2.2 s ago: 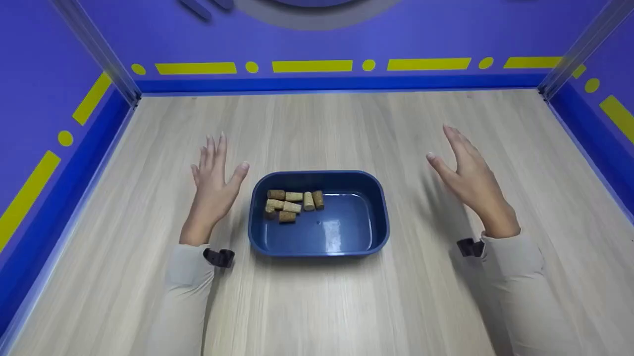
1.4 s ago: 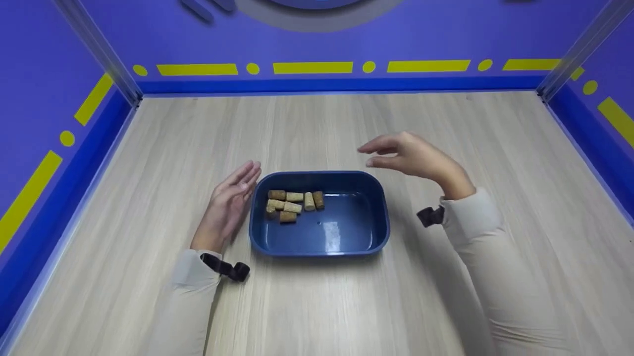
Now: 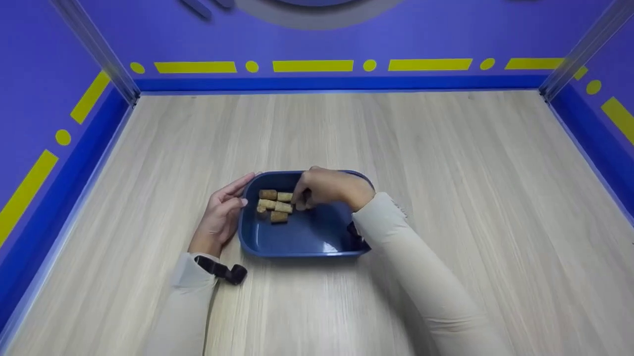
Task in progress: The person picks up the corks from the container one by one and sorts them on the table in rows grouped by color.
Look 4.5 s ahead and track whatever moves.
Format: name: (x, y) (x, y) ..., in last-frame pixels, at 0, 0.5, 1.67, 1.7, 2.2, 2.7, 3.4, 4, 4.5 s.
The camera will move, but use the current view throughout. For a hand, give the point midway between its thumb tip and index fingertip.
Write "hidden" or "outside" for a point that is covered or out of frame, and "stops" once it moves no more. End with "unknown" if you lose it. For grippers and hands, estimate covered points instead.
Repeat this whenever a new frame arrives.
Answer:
light beige cork: (300, 204) (300, 204) (303, 201) (303, 200) (318, 182) (347, 166) (379, 157) (391, 165) (393, 169)
right hand: (304, 211) (302, 212) (301, 207) (301, 205) (319, 187) (351, 170) (384, 163) (395, 169) (395, 174)

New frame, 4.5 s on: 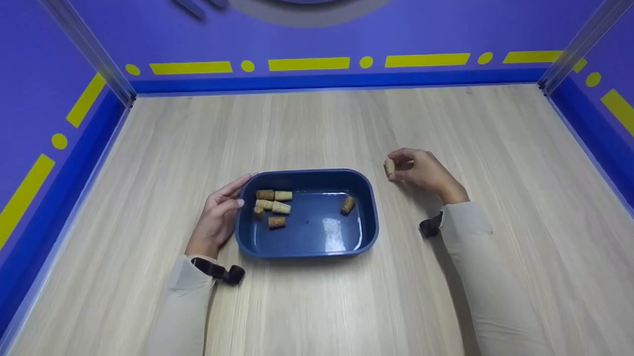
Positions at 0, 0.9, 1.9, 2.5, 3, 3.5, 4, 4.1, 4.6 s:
right hand: (393, 172) (394, 172) (395, 160) (362, 155) (327, 168) (302, 191) (288, 203) (287, 204) (284, 211)

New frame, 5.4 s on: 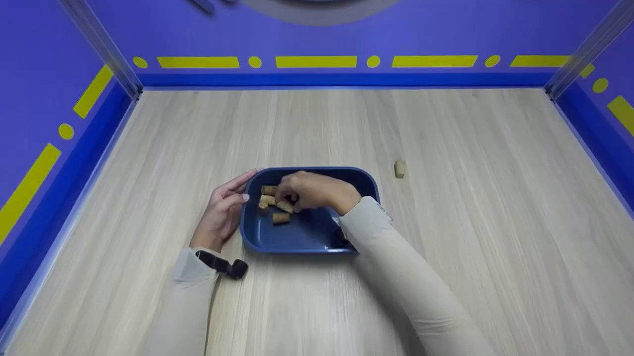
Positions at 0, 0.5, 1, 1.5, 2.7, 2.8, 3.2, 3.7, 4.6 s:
light beige cork: (285, 206) (288, 204) (297, 195) (315, 178) (378, 154) (382, 154) (400, 155) (411, 161) (411, 168)
right hand: (291, 209) (293, 207) (303, 198) (322, 180) (384, 159) (389, 159) (406, 160) (419, 164) (417, 171)

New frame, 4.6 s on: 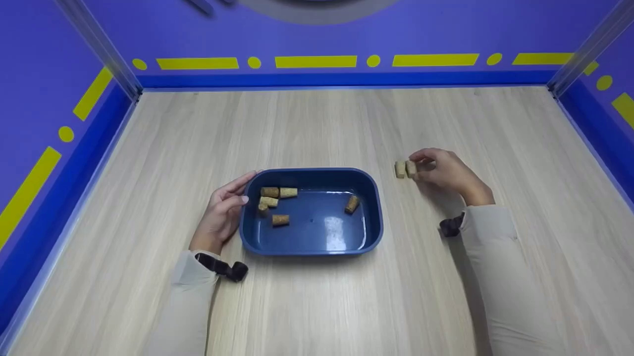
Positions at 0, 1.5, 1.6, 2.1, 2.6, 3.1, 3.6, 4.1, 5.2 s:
right hand: (418, 172) (388, 152) (382, 152) (353, 158) (319, 174) (304, 190) (295, 198) (295, 204) (295, 206)

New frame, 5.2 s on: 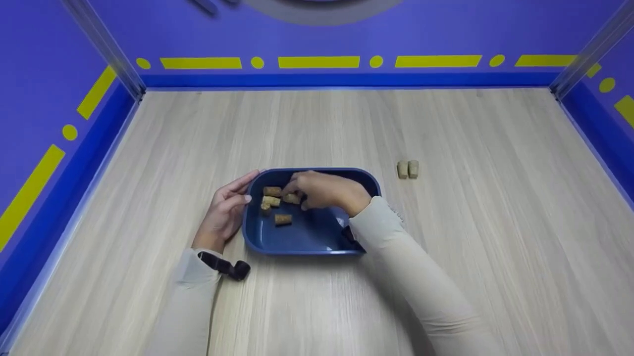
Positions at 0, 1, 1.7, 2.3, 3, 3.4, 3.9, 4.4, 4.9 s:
light beige cork: (292, 199) (296, 210) (301, 203) (314, 189) (339, 171) (358, 161) (391, 156) (411, 159) (425, 163)
right hand: (297, 206) (305, 215) (308, 208) (320, 195) (345, 177) (363, 168) (397, 161) (415, 164) (431, 167)

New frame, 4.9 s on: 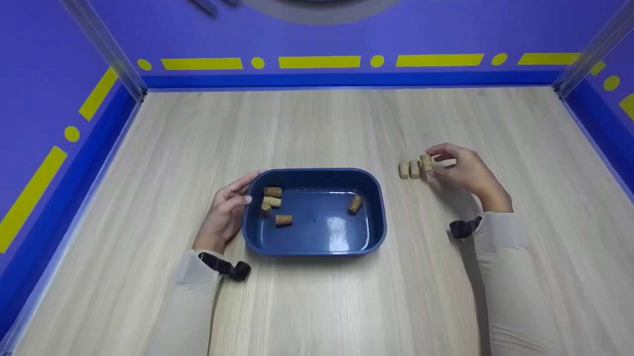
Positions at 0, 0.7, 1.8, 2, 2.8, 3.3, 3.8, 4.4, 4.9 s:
right hand: (432, 166) (431, 174) (430, 163) (422, 158) (365, 154) (321, 170) (295, 189) (281, 202) (278, 204)

